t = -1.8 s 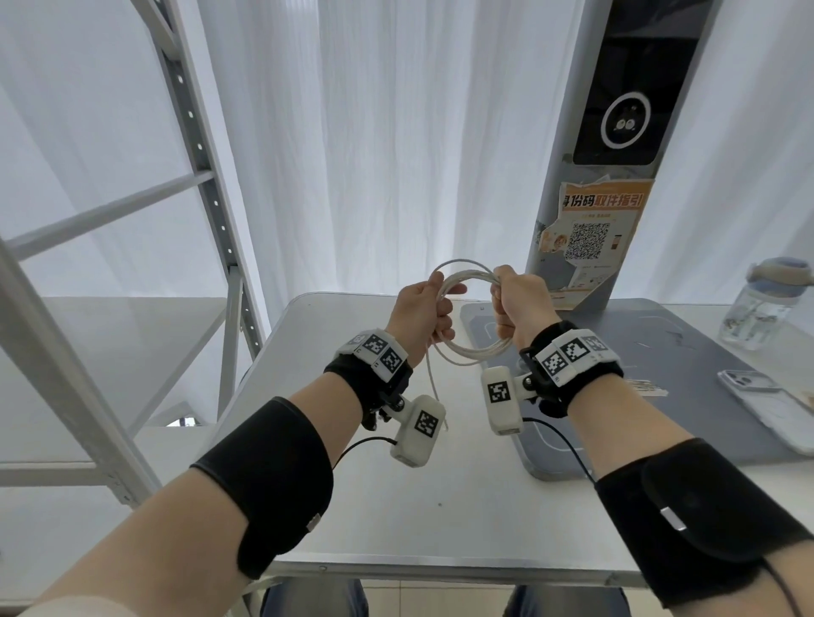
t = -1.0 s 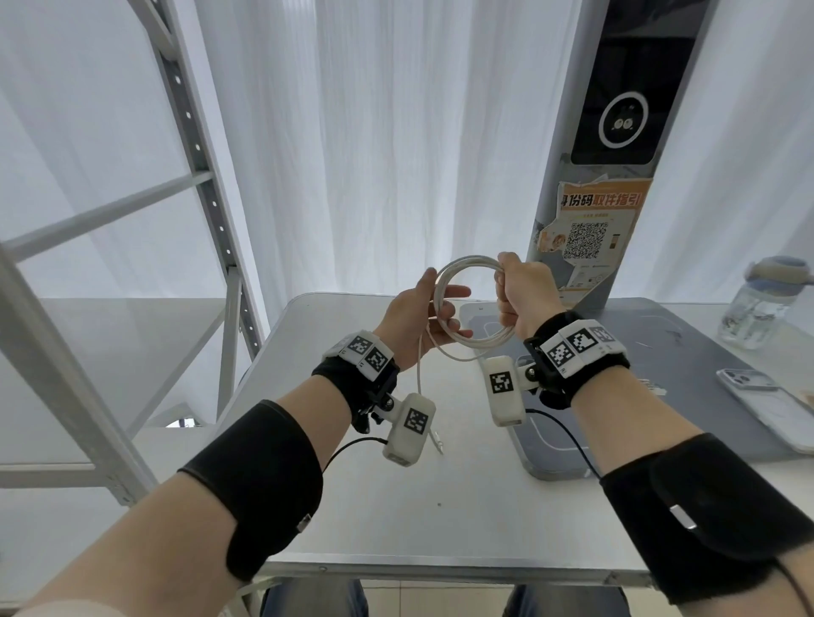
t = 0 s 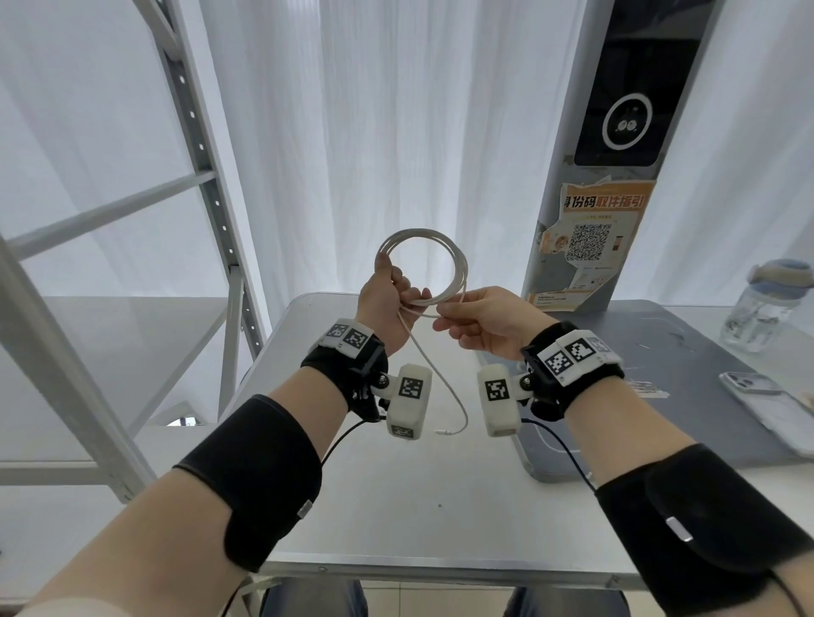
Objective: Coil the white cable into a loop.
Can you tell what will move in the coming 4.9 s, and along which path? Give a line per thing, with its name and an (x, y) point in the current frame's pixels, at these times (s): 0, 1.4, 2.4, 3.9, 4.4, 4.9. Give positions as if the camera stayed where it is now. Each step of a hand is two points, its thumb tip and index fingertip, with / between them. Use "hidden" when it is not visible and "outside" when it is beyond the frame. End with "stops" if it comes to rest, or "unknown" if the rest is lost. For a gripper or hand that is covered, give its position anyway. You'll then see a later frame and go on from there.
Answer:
white cable: (424, 271) (433, 271) (447, 339) (455, 357) (450, 358) (456, 339)
left hand: (384, 255)/(396, 281) (390, 244)/(407, 280) (405, 255)/(431, 310) (445, 291)/(446, 324) (429, 276)/(440, 324) (437, 279)/(439, 315)
right hand: (439, 311)/(437, 315) (433, 308)/(435, 292) (435, 285)/(433, 296) (450, 306)/(448, 317) (432, 315)/(432, 317) (453, 288)/(469, 294)

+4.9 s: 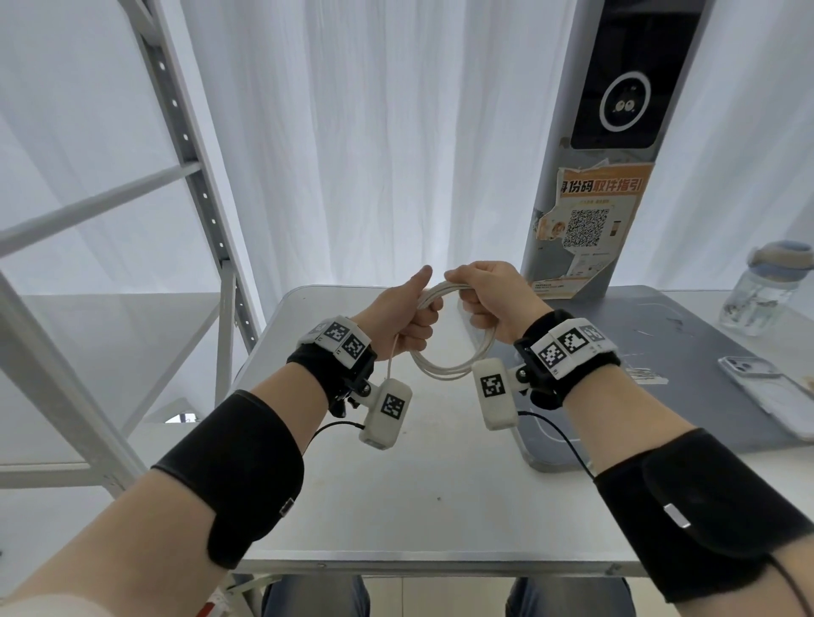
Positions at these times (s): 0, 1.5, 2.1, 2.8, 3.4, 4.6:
white cable: (452, 331) (443, 328) (443, 332) (444, 302) (451, 304) (431, 331)
left hand: (432, 269)/(434, 307) (432, 273)/(424, 296) (432, 278)/(428, 304) (413, 256)/(403, 297) (420, 271)/(425, 312) (410, 316)/(404, 341)
right hand: (448, 278)/(464, 284) (445, 261)/(465, 291) (440, 268)/(459, 299) (483, 229)/(476, 278) (475, 244)/(487, 291) (434, 319)/(442, 348)

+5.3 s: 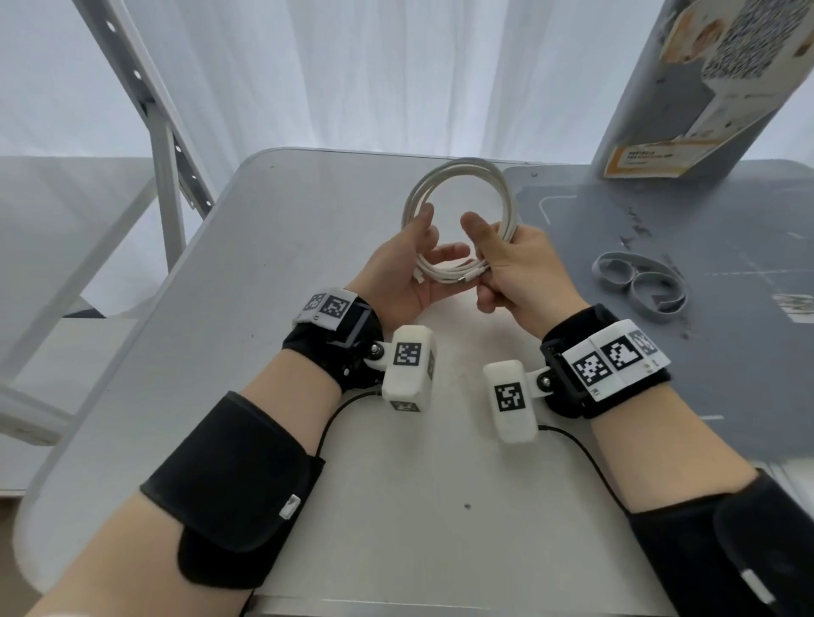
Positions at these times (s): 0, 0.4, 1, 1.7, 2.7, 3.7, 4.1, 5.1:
white cable: (459, 220) (425, 204) (421, 202) (428, 205) (426, 206) (427, 206) (432, 210) (442, 208)
left hand: (430, 209)/(430, 245) (398, 207)/(404, 238) (389, 208)/(405, 238) (395, 209)/(405, 240) (398, 211)/(409, 238) (399, 209)/(409, 237) (403, 208)/(412, 241) (416, 204)/(420, 243)
right hand: (462, 209)/(478, 250) (460, 227)/(455, 226) (470, 230)/(465, 235) (468, 233)/(482, 235) (461, 244)/(465, 239) (454, 246)/(456, 233) (457, 261)/(474, 226) (460, 251)/(486, 239)

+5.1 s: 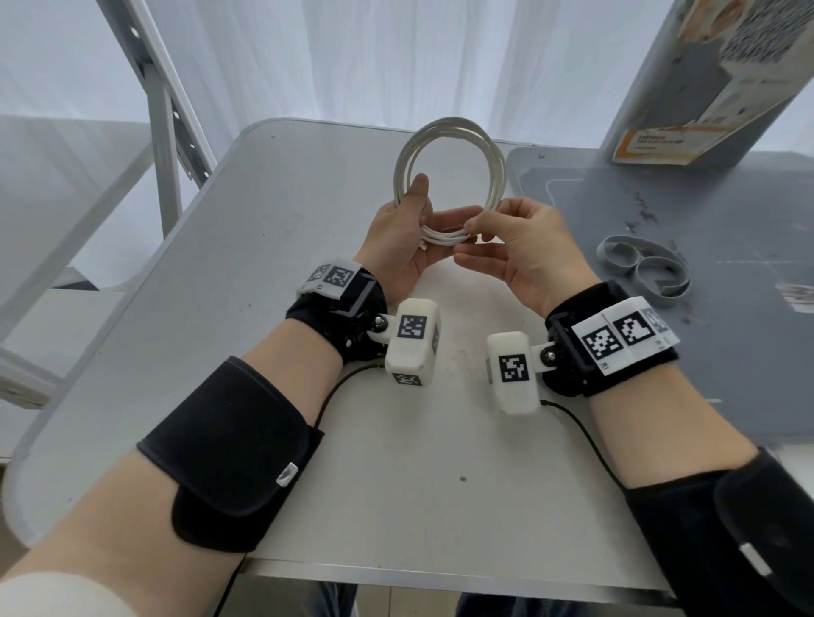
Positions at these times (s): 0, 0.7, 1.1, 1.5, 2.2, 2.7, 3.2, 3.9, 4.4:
white cable: (449, 181) (425, 175) (431, 173) (452, 177) (482, 158) (495, 156) (500, 148) (497, 150) (494, 158)
left hand: (422, 175)/(425, 215) (398, 179)/(406, 212) (401, 177)/(410, 213) (422, 170)/(416, 213) (431, 179)/(458, 174) (444, 196)/(453, 191) (441, 192)/(445, 185) (441, 194)/(450, 186) (449, 194)/(449, 195)
right hand: (465, 226)/(492, 214) (454, 212)/(451, 203) (465, 220)/(451, 203) (461, 205)/(455, 229) (487, 194)/(485, 213) (499, 188)/(493, 208) (504, 185)/(497, 204) (497, 190)/(492, 208) (494, 196)/(486, 213)

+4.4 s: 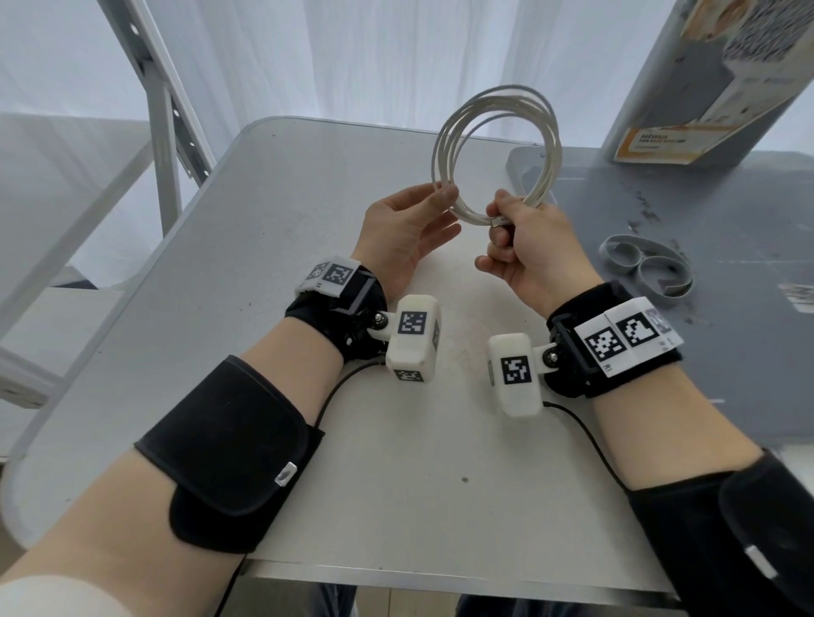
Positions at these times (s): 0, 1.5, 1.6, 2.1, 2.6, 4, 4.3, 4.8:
white cable: (496, 156) (479, 176) (477, 178) (480, 173) (501, 169) (492, 173) (483, 174) (469, 187)
left hand: (450, 193)/(450, 193) (430, 168)/(449, 201) (429, 170)/(445, 208) (449, 212)/(470, 205) (453, 201)/(458, 206) (452, 187)/(455, 205) (444, 183)/(453, 196) (435, 175)/(435, 213)

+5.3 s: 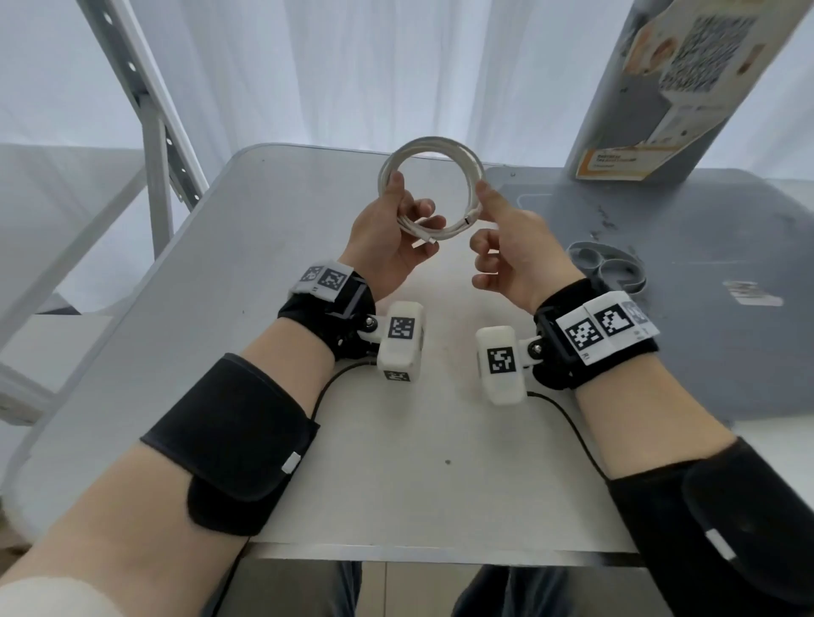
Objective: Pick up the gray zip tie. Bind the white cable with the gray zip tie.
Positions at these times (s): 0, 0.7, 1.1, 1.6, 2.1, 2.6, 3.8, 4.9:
white cable: (431, 188) (462, 186) (458, 123) (489, 136) (437, 141) (482, 135) (435, 153) (476, 176)
gray zip tie strap: (608, 267) (594, 292) (480, 356) (421, 344) (482, 383) (466, 345) (464, 345) (542, 415)
left hand: (396, 173)/(402, 211) (415, 156)/(422, 205) (390, 82)/(414, 160) (418, 63)/(409, 157) (388, 84)/(393, 158) (414, 74)/(419, 164) (378, 89)/(360, 174) (420, 97)/(386, 186)
right hand: (475, 181)/(465, 215) (560, 265)/(550, 269) (550, 260)/(546, 242) (533, 275)/(575, 252) (524, 268)/(561, 252) (556, 226)/(559, 186) (603, 201)/(643, 195) (514, 233)/(546, 212)

